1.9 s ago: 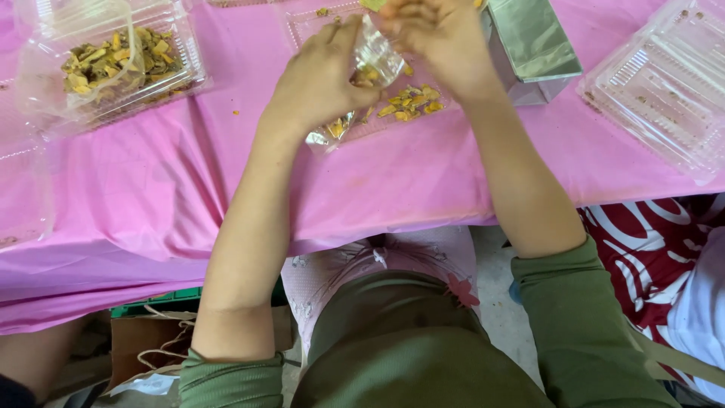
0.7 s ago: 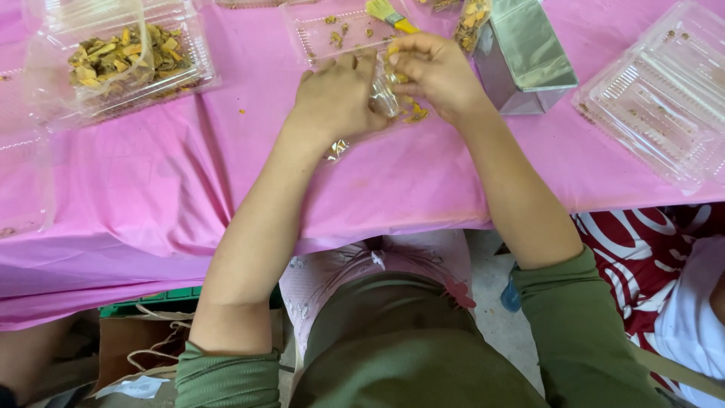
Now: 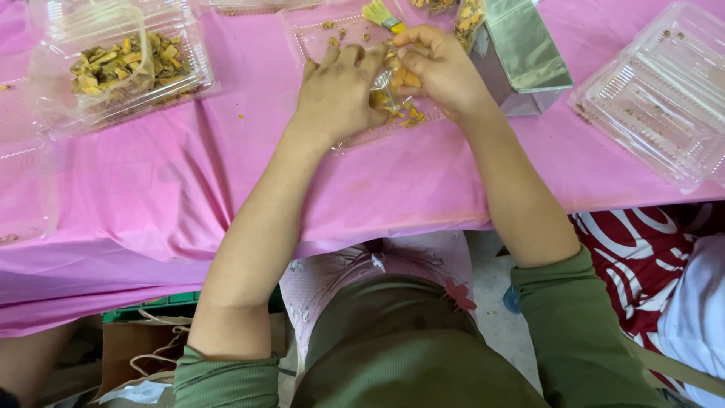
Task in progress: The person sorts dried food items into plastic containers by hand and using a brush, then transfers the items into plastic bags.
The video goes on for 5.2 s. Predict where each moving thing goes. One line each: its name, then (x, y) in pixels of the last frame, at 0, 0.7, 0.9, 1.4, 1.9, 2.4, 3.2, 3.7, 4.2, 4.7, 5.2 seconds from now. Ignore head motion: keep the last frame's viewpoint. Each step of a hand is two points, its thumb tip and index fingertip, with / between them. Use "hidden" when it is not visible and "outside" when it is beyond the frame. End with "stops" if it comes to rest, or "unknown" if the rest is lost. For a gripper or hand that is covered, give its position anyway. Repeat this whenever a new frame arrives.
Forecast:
clear zip bag of dried slices: (377, 93) (383, 91) (379, 93) (371, 75) (352, 59) (327, 48) (291, 32) (345, 40) (305, 65) (345, 109) (360, 94)
left hand: (388, 116)/(380, 51) (399, 107)/(386, 43) (392, 113)/(389, 47) (383, 95)/(365, 17) (374, 49)/(347, 28) unknown
right hand: (399, 54)/(391, 43) (411, 42)/(397, 32) (393, 63)/(391, 47) (417, 77)/(417, 75) (399, 91)/(387, 77) (309, 165)/(304, 166) (320, 162)/(316, 165) (391, 12)/(386, 13) (382, 118)/(401, 94) (388, 75)/(386, 70) (392, 76)/(376, 57)

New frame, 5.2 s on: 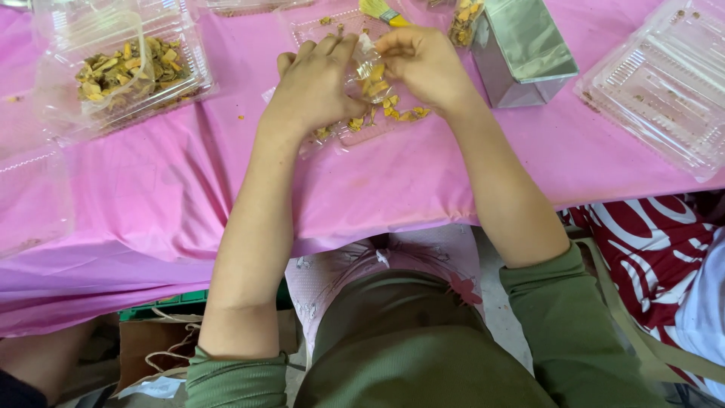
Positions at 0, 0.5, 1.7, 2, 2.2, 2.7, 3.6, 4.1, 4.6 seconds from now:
clear zip bag of dried slices: (357, 88) (301, 58) (340, 107) (341, 103) (342, 104) (325, 60) (337, 100) (354, 100) (363, 89)
left hand: (361, 104)/(354, 41) (314, 41)/(294, 18) (356, 117)/(349, 52) (354, 113)/(348, 51) (355, 116)/(352, 45) (344, 67)/outside (349, 112)/(340, 44) (367, 118)/(358, 39) (387, 110)/(373, 20)
right hand: (389, 68)/(372, 49) (380, 93)/(373, 65) (356, 57)/(356, 60) (366, 58)/(358, 66) (369, 44)/(363, 53) (402, 102)/(420, 82) (399, 92)/(390, 90) (383, 53)/(372, 41) (417, 33)/(408, 19)

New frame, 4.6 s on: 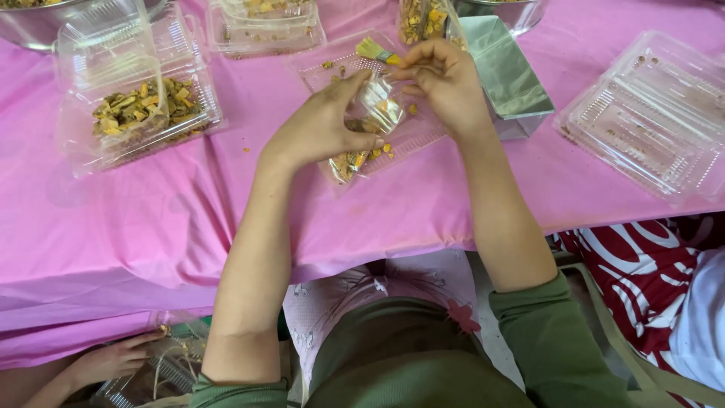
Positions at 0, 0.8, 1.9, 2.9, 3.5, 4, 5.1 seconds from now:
clear zip bag of dried slices: (362, 127) (335, 129) (348, 130) (323, 71) (322, 72) (326, 78) (325, 89)
clear plastic clamshell container: (372, 100) (372, 100) (372, 100) (372, 100) (372, 121) (382, 121) (382, 121)
left hand: (384, 145)/(371, 68) (357, 114)/(359, 84) (368, 141)/(361, 74) (344, 70)/(307, 42) (345, 76)/(309, 42) (349, 82)/(306, 16) (344, 97)/(309, 21)
right hand: (410, 78)/(402, 67) (345, 168)/(342, 156) (383, 89)/(374, 88) (388, 153)/(371, 155) (368, 185)/(345, 186) (375, 176)/(367, 185) (374, 174)/(358, 174)

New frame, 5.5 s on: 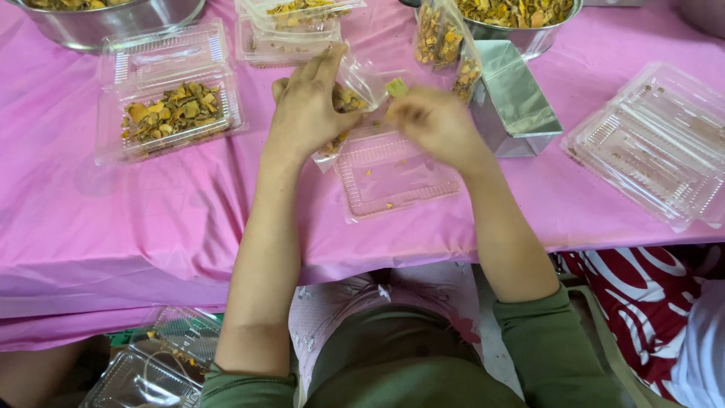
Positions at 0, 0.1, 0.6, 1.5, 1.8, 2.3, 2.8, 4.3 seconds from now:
clear zip bag of dried slices: (348, 104) (359, 109) (345, 103) (348, 103) (349, 105) (348, 106) (359, 109) (437, 20)
left hand: (366, 118)/(342, 46) (372, 127)/(358, 56) (358, 116)/(338, 43) (366, 116)/(341, 43) (366, 117)/(342, 45) (364, 117)/(342, 45) (378, 123)/(357, 52) outside
right hand: (403, 122)/(391, 121) (416, 87)/(408, 79) (383, 173)/(385, 167) (360, 192)/(364, 195) (366, 185)/(373, 190) (378, 161)/(379, 164) (390, 62)/(385, 57) outside

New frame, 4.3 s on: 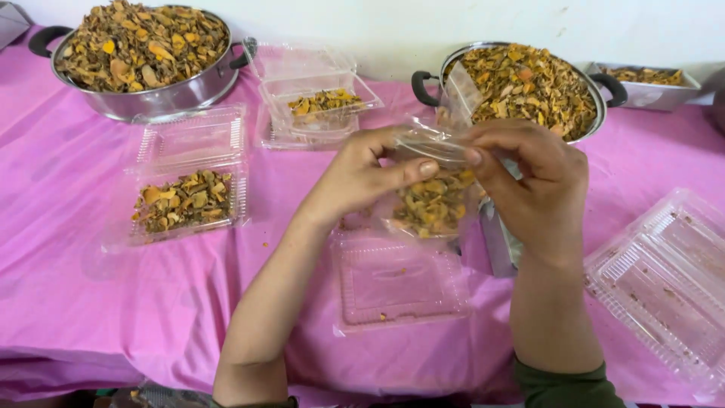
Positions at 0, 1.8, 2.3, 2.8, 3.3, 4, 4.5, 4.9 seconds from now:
clear zip bag of dried slices: (431, 187) hidden (414, 207) (397, 253) (415, 229) (431, 228) (377, 146) (331, 147)
small zip bag of dried slices: (475, 191) (475, 191) (475, 191) (475, 191) (475, 191) (475, 191) (475, 191) (490, 149)
left hand: (430, 168)/(438, 148) (327, 142)/(325, 114) (408, 185)/(412, 169) (434, 213)/(422, 225) (407, 194)/(413, 196) (432, 194)/(444, 188) (364, 108)/(367, 106) (305, 93)/(307, 97)

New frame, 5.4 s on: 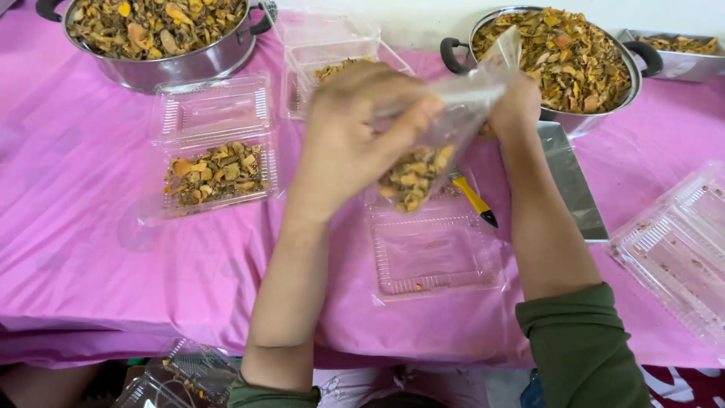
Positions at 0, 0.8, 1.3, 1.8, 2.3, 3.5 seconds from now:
clear zip bag of dried slices: (425, 153) (432, 230) (332, 252) outside outside (388, 269)
small zip bag of dried slices: (526, 130) (507, 142) hidden hidden hidden hidden
upright zip bag of dried slices: (495, 74) (514, 125) hidden hidden hidden hidden
left hand: (432, 106)/(431, 90) (488, 195)/(499, 182) (300, 182)/(307, 180) outside outside (357, 227)/(362, 212)
right hand: (504, 94)/(502, 96) (517, 137)/(524, 114) (671, 85)/(643, 59) (641, 58)/(623, 25) (616, 65)/(602, 33) (464, 254)/(462, 119)

